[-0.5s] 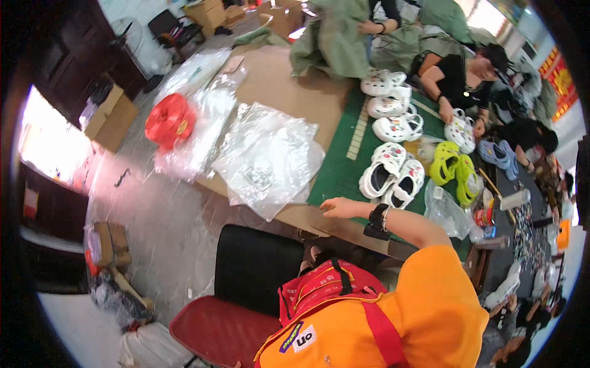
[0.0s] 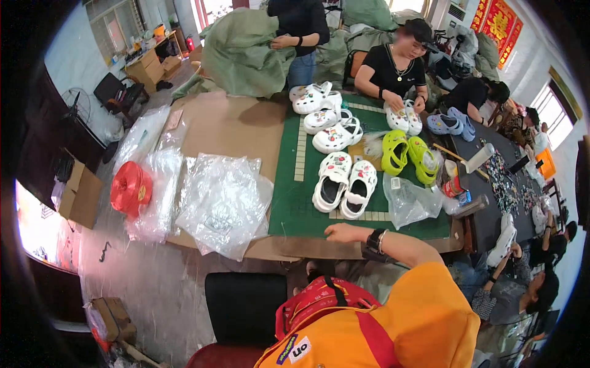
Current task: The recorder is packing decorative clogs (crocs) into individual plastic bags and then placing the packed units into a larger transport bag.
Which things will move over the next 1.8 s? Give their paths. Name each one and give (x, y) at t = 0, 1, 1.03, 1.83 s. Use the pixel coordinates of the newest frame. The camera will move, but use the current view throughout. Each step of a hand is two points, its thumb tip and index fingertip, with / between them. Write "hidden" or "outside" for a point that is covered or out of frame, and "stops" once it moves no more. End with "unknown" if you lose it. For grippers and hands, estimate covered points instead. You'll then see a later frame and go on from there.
left hand: (224, 348)/(209, 341) (280, 253)/(277, 238) (284, 251)/(281, 236) (250, 234)/(256, 223)
right hand: (328, 239)/(326, 233) (364, 251)/(364, 243) (363, 251)/(363, 243) (339, 284)/(341, 286)

